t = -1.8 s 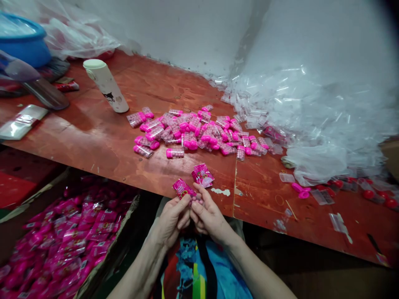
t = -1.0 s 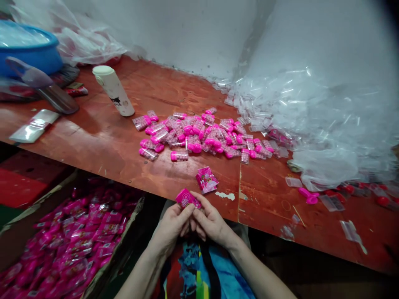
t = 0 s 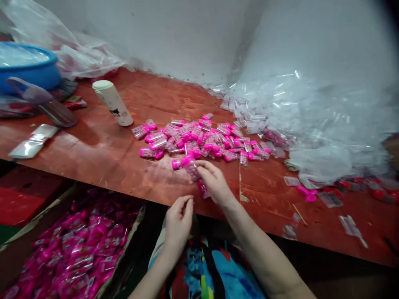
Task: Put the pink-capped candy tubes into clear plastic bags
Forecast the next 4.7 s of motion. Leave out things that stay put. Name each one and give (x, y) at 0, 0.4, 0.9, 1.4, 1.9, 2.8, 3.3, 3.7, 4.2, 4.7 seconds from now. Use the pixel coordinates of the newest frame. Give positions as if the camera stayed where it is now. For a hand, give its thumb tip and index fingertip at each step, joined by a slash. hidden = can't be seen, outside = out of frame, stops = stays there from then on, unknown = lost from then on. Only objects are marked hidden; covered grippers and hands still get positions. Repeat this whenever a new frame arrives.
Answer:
pink-capped candy tube: (191, 169) (238, 190) (217, 182) (226, 181) (231, 189) (223, 190) (227, 186) (226, 198) (225, 203) (226, 206)
pink printed plastic sleeve: (203, 189) (209, 181) (208, 178) (213, 180) (216, 187) (208, 193) (205, 192) (212, 192) stops
left hand: (193, 200)/(196, 198) (212, 197)/(216, 188) (212, 195)/(213, 187) (211, 193)/(212, 186) (221, 190)/(216, 196) (210, 190)/(203, 201) (208, 188)/(201, 198) (209, 186)/(204, 195) (211, 186)/(208, 200) (213, 188)/(210, 203)
right hand: (197, 168)/(191, 165) (233, 191)/(236, 189) (214, 186)/(214, 179) (219, 182)/(221, 176) (221, 193)/(223, 186) (215, 192)/(217, 185) (221, 186)/(223, 178) (226, 200)/(222, 188) (220, 206)/(223, 192) (221, 211)/(223, 197)

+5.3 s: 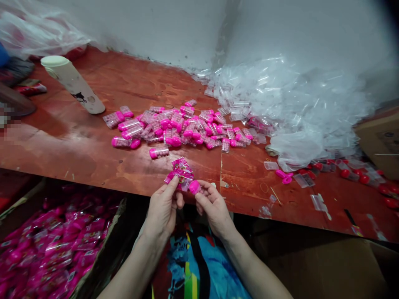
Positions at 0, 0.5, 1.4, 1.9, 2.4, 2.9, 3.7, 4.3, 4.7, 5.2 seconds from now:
pink-capped candy tube: (197, 189) (197, 191) (202, 194) (198, 197) (196, 198) (199, 196) (199, 199) (196, 196) (195, 196) (191, 192)
pink printed plastic sleeve: (178, 181) (176, 182) (182, 182) (184, 182) (185, 182) (188, 181) stops
left hand: (179, 177)/(181, 191) (178, 177)/(178, 189) (182, 178)/(183, 189) (184, 178)/(186, 198) (193, 185)/(196, 206) (200, 190)/(200, 203) (200, 193)/(203, 209) (195, 189)/(195, 211) (194, 189)/(196, 206) (196, 192)/(199, 205)
right hand: (197, 193)/(196, 183) (199, 194)/(193, 189) (211, 189)/(199, 192) (206, 190)/(196, 188) (203, 196)/(199, 183) (205, 193)/(200, 182) (207, 190)/(199, 184) (205, 198)/(199, 187) (200, 198)/(195, 186) (196, 202)/(198, 182)

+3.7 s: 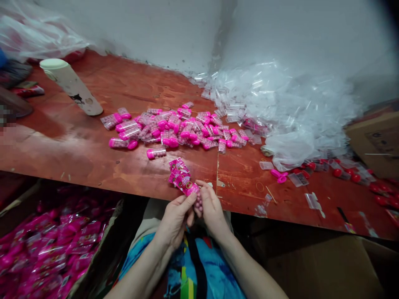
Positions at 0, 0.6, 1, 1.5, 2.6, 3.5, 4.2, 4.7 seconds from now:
pink-capped candy tube: (195, 199) (193, 196) (191, 196) (188, 192) (197, 192) (230, 169) stops
pink printed plastic sleeve: (184, 184) (182, 184) (182, 186) (184, 184) (195, 191) (230, 169) stops
pink printed plastic sleeve: hidden hidden hidden hidden (179, 178) (179, 177) (190, 171) (198, 162)
left hand: (196, 192)/(198, 207) (191, 187)/(191, 209) (190, 188)/(192, 204) (192, 190)/(195, 204) (204, 193)/(202, 200) (179, 182)/(178, 197) (195, 171)/(191, 183) (203, 160)/(198, 172)
right hand: (203, 188)/(195, 183) (200, 197)/(195, 186) (196, 196)/(192, 186) (191, 200)/(194, 182) (203, 198)/(198, 188) (188, 173)/(190, 179) (197, 170)/(199, 167) (206, 159)/(201, 158)

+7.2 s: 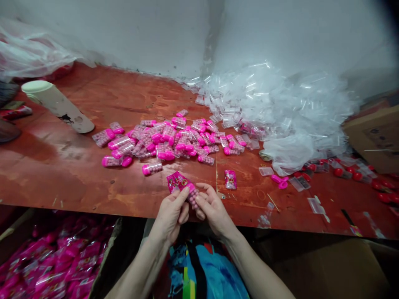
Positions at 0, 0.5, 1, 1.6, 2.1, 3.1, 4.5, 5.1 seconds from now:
pink-capped candy tube: (192, 196) (193, 198) (192, 199) (192, 199) (193, 201) (197, 200) (221, 180) (221, 180)
pink printed plastic sleeve: (182, 184) (182, 185) (180, 186) (185, 190) (184, 191) (194, 196) (221, 180) (221, 180)
pink printed plastic sleeve: hidden hidden hidden hidden hidden (175, 185) (188, 177) (200, 174)
left hand: (191, 188)/(191, 198) (190, 190)/(196, 199) (189, 190)/(193, 199) (195, 196)/(196, 211) (191, 193)/(196, 212) (203, 207)/(207, 216) (182, 195)/(182, 193) (205, 179)/(200, 190)
right hand: (196, 195)/(196, 187) (197, 196)/(195, 187) (193, 206)/(194, 188) (194, 202)/(196, 191) (198, 205)/(197, 193) (203, 203)/(200, 194) (194, 179)/(191, 185) (205, 176)/(202, 185)

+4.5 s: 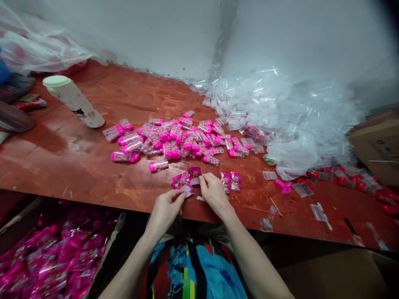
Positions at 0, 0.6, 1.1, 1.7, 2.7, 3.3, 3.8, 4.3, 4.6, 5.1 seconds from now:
pink-capped candy tube: (236, 154) (236, 154) (235, 150) (230, 163) (208, 188) (203, 193) (208, 193) (210, 194) (208, 195) (221, 194)
pink printed plastic sleeve: (195, 175) (206, 173) (214, 166) (209, 164) (195, 173) (196, 180) (202, 183) (206, 188) (204, 189) (219, 191)
left hand: (187, 192)/(187, 191) (211, 178)/(206, 188) (214, 167)/(207, 176) (208, 166)/(205, 170) (196, 175)/(194, 187) (208, 184)/(206, 198) (214, 189)/(211, 200) (215, 191)/(215, 205) (214, 191)/(213, 204) (211, 201)/(212, 203)
right hand: (200, 177)/(196, 184) (211, 175)/(208, 184) (236, 156)/(230, 153) (240, 162)/(233, 156) (217, 185)/(206, 197) (211, 190)/(208, 181) (218, 187)/(209, 183) (223, 188)/(213, 181) (221, 191)/(213, 185) (230, 185)/(223, 183)

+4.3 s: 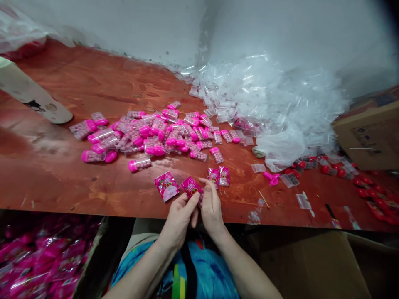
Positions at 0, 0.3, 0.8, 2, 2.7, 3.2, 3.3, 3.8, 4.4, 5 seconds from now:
pink-capped candy tube: (196, 193) (195, 194) (209, 191) (203, 173) stops
pink printed plastic sleeve: (191, 188) (190, 189) (207, 189) (202, 173) stops
pink-capped candy tube: (216, 154) (216, 154) (216, 154) (216, 154) (217, 153) (211, 164) (206, 172) (201, 180) (198, 189) (193, 192)
pink printed plastic sleeve: (167, 186) (167, 186) (167, 186) (179, 179) (197, 162) (184, 165) (185, 166) (185, 172) (184, 179) (182, 179)
left hand: (200, 191)/(200, 206) (199, 192)/(199, 205) (195, 202)/(198, 203) (185, 178)/(183, 188) (196, 164)/(190, 174) (183, 165)/(180, 170) (183, 166)/(180, 170) (188, 173)/(186, 181) (194, 184)/(194, 197) (192, 185)/(191, 204)
right hand: (208, 187)/(200, 180) (207, 191)/(199, 184) (217, 184)/(210, 180) (186, 180)/(185, 186) (215, 154)/(213, 158) (208, 167)/(209, 157) (202, 175)/(204, 165) (198, 184)/(200, 174) (197, 194)/(194, 176) (197, 196)/(195, 181)

